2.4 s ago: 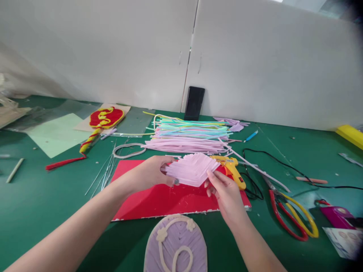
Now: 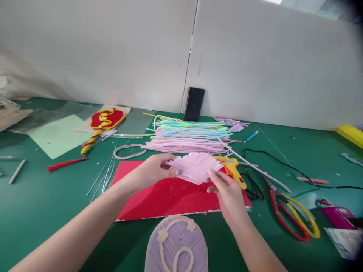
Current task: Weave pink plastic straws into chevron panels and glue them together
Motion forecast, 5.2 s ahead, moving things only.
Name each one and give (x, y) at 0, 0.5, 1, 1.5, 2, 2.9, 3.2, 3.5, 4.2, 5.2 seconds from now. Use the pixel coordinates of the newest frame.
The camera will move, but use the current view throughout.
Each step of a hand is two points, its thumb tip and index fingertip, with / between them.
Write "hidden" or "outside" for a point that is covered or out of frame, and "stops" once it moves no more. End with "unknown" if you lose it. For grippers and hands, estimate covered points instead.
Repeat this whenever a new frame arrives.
pink chevron straw panel: (195, 168) (186, 178) (186, 179) (185, 180) (184, 180) (178, 167) (179, 167) (180, 168) (179, 168) (180, 173)
yellow hot glue gun: (231, 166) (231, 166) (231, 166) (231, 166) (231, 166) (229, 164) (229, 163) (236, 157) (298, 162) (228, 160)
left hand: (181, 171)/(179, 164) (184, 178)/(179, 179) (185, 179)/(181, 180) (186, 180)/(180, 181) (184, 182)/(183, 180) (184, 170)/(180, 167) (185, 170)/(181, 167) (185, 168)/(182, 168) (186, 167)/(182, 167) (189, 173)/(185, 169)
right hand: (209, 172)/(208, 172) (200, 178)/(197, 182) (199, 178)/(196, 181) (200, 177)/(197, 181) (199, 178)/(197, 180) (226, 173)/(238, 172) (227, 171)/(235, 170) (231, 168)/(238, 167) (302, 171)/(274, 163) (226, 176)/(231, 164)

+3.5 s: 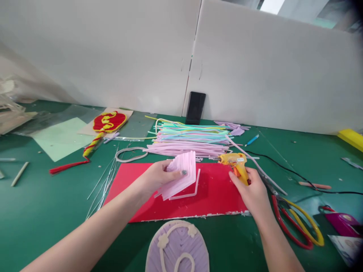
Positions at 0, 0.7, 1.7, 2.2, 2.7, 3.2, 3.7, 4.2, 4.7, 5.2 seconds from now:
pink chevron straw panel: (181, 172) (180, 172) (182, 177) (182, 177) (182, 177) (182, 178) (183, 179) (184, 180) (185, 181) (185, 183)
yellow hot glue gun: (237, 162) (300, 168) (230, 165) (230, 165) (230, 165) (230, 165) (231, 164) (233, 163) (235, 162) (237, 162)
left hand: (187, 172)/(183, 171) (187, 171)/(183, 171) (190, 177)/(187, 174) (190, 177)/(187, 173) (189, 177)/(187, 173) (189, 177)/(187, 173) (190, 179)/(188, 175) (191, 180)/(189, 176) (192, 182)/(191, 178) (193, 184)/(192, 180)
right hand: (232, 173)/(239, 171) (303, 176)/(276, 168) (227, 181)/(233, 168) (228, 181)/(232, 170) (228, 180)/(232, 170) (229, 180)/(232, 170) (230, 180)/(234, 168) (231, 179)/(235, 167) (233, 177)/(237, 166) (234, 176)/(238, 165)

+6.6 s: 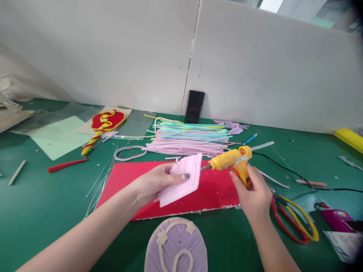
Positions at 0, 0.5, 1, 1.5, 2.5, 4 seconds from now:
pink chevron straw panel: (183, 178) (184, 181) (185, 182) (186, 183) (177, 169) (174, 166)
yellow hot glue gun: (236, 160) (238, 159) (239, 158) (241, 157) (229, 165) (230, 168)
V-shaped pink straw: hidden hidden hidden hidden (191, 191) (196, 180)
left hand: (190, 179)/(190, 174) (192, 182)/(191, 177) (193, 183)/(192, 178) (194, 184)/(193, 178) (183, 170)/(178, 168) (182, 170)/(178, 165)
right hand: (233, 175)/(239, 164) (234, 173)/(241, 162) (236, 173)/(242, 161) (236, 172)/(242, 161) (228, 172)/(236, 168) (197, 177)/(198, 174)

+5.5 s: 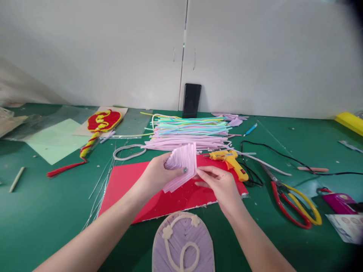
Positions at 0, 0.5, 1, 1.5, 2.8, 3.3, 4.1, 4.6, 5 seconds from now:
pink chevron straw panel: (181, 166) (182, 166) (182, 166) (182, 166) (183, 166) (176, 176) (172, 184) stops
V-shaped pink straw: (196, 175) (196, 174) (196, 174) (196, 174) (197, 174) (195, 178) (188, 185) stops
left hand: (186, 169)/(183, 163) (185, 168)/(183, 163) (185, 169)/(184, 164) (185, 169)/(183, 164) (189, 169)/(186, 165) (177, 150)/(179, 156) (175, 156)/(177, 156) stops
right hand: (198, 170)/(198, 169) (198, 170)/(197, 170) (198, 170)/(197, 169) (198, 170)/(197, 168) (194, 173)/(192, 173) (193, 178)/(191, 179) (186, 186)/(184, 186) stops

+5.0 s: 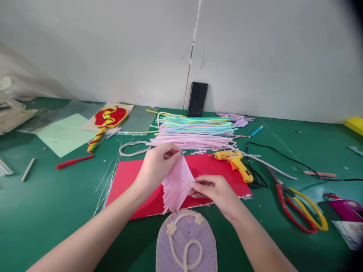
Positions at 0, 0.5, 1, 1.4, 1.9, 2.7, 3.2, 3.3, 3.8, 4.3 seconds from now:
left hand: (179, 153)/(181, 155) (179, 154)/(181, 155) (180, 154)/(182, 155) (178, 150)/(180, 150) (171, 138)/(174, 141) (156, 131)/(152, 126) (153, 127)/(152, 126) (156, 129)/(157, 128) (179, 147)/(180, 149) (183, 154)/(183, 155)

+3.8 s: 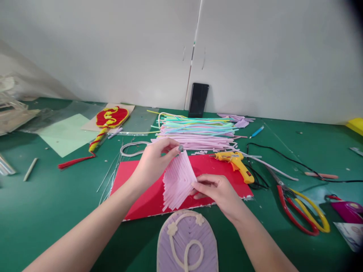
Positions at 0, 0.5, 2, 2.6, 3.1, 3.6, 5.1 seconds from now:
left hand: (180, 148)/(181, 150) (184, 154)/(184, 155) (183, 152)/(183, 154) (183, 152)/(183, 152) (182, 152)/(187, 150) stops

